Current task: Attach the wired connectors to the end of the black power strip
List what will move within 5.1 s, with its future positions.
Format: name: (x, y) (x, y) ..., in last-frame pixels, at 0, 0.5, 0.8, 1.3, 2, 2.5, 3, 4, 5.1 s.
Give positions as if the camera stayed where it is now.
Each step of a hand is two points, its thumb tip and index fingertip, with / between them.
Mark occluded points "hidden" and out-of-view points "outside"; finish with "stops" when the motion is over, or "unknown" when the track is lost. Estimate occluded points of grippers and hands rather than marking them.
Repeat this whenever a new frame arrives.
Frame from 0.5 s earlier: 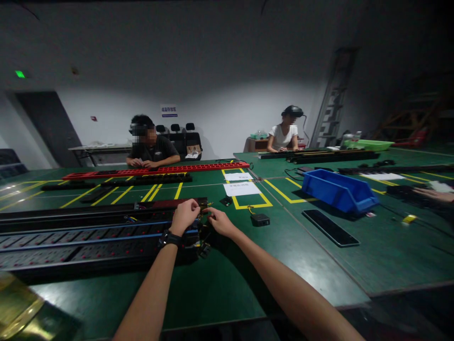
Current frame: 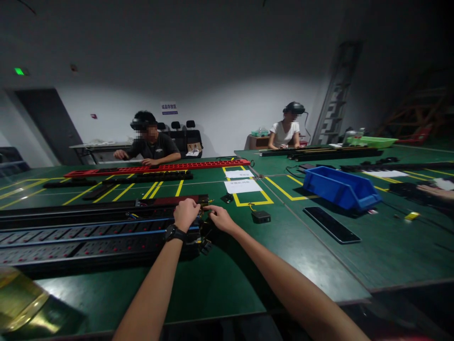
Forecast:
black box module: (260, 217) (260, 217) (260, 217) (260, 217) (259, 213) (227, 213) (217, 209) (205, 213) (205, 218)
left hand: (199, 205)/(197, 209) (200, 206)/(197, 209) (200, 205)/(197, 210) (201, 208)/(201, 212) (204, 208)/(201, 210) (202, 208)/(202, 209) (202, 209)/(203, 209) (198, 208)/(202, 207) (188, 210)/(190, 214)
right hand: (212, 215)/(202, 210) (212, 214)/(204, 210) (212, 215)/(203, 210) (213, 215)/(202, 208) (258, 209)/(264, 213) (231, 208)/(231, 209) (216, 208)/(217, 209) (213, 221)/(199, 208) (250, 203)/(253, 204)

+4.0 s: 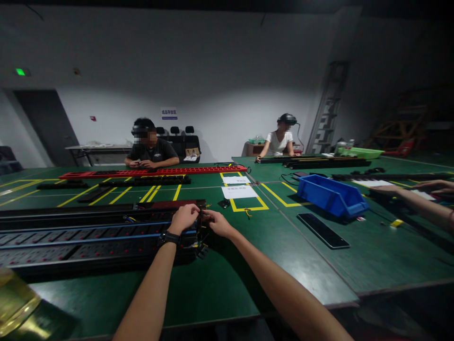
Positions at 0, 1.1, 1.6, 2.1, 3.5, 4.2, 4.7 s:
short yellow wire: (248, 212) hidden (234, 211) (209, 207) (206, 208) (213, 211) (213, 211)
left hand: (196, 212)/(199, 212) (186, 214)/(188, 218) stops
right hand: (210, 226)/(197, 213) (247, 209)/(249, 210) (236, 211)/(235, 214) (210, 205)/(210, 207) (212, 206)/(211, 206) (225, 206)/(225, 200) (222, 206)/(219, 204)

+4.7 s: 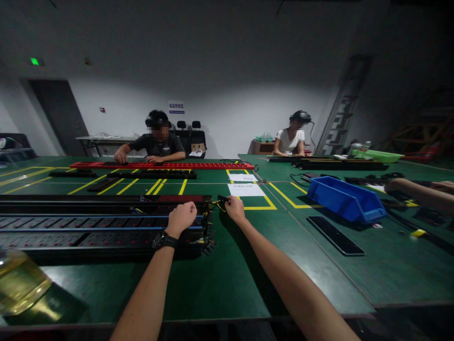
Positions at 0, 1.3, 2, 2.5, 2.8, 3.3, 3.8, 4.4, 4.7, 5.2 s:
small black switch connector: hidden hidden hidden (210, 240) (211, 240) (214, 238) (217, 240) (241, 224) stops
right hand: (228, 202)/(225, 200) (216, 204)/(216, 201) (227, 202)/(228, 201) (213, 238)/(208, 233) (214, 236)/(211, 235) (218, 235)/(215, 232) (214, 236)/(214, 237) (245, 219)/(242, 221) (244, 211)/(240, 214) (214, 244)/(204, 240)

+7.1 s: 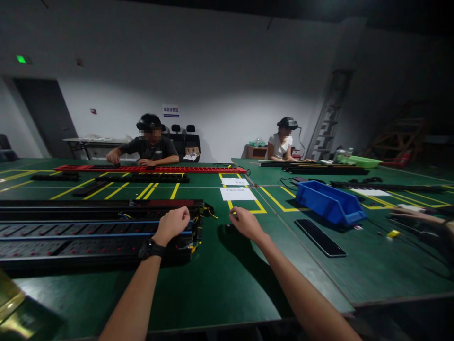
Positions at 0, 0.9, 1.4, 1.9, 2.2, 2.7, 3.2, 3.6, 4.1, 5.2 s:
black terminal block: (231, 218) (231, 216) (238, 216) (243, 216) (246, 216) (244, 219) (245, 219) (245, 219) (245, 219) (250, 221)
left hand: (186, 216)/(188, 219) (197, 225)/(196, 228) (192, 225)/(192, 226) (212, 215)/(212, 218) (238, 242)/(238, 242) (234, 233)/(233, 232) (198, 211)/(197, 213) (195, 215)/(194, 218) (195, 217)/(193, 221) (194, 219)/(192, 222)

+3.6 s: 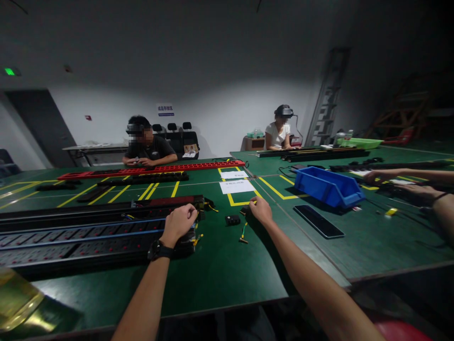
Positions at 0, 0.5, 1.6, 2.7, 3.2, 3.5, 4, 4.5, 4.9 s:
black box module: hidden hidden hidden hidden (198, 213) (203, 213) (236, 205) (248, 204) (252, 200)
short yellow wire: (212, 207) (212, 207) (210, 207) hidden (239, 214) stops
small flat black cover: (209, 205) (209, 205) (217, 202) (223, 198) stops
right hand: (252, 203)/(251, 202) (250, 204)/(249, 204) (224, 201)/(222, 202) (235, 214)/(236, 215) (198, 213)/(196, 211) (205, 212)/(202, 211) (240, 201)/(237, 202) (251, 198)/(247, 200) (257, 197)/(252, 194)

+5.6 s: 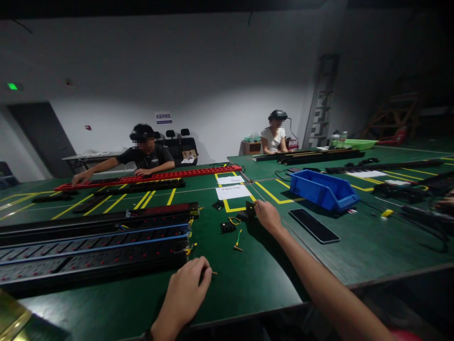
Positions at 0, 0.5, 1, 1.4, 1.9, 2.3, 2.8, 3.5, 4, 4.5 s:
black box module: (250, 210) (247, 216) stops
thin brass pin: (214, 273) (209, 282) (209, 283) (202, 274) (186, 241) (189, 244) (192, 245) stops
left hand: (209, 269)/(208, 278) (205, 274)/(203, 288) (205, 275)/(204, 289) (198, 266)/(198, 277) (183, 243)/(184, 245) (186, 242)/(187, 248) (189, 251)/(192, 246) (189, 251)/(189, 251) stops
right hand: (257, 206)/(254, 205) (256, 214)/(250, 214) (256, 215)/(248, 215) (257, 218)/(247, 216) (213, 233)/(208, 229) (197, 247)/(196, 249) (197, 245)/(197, 248) (199, 249)/(197, 249) stops

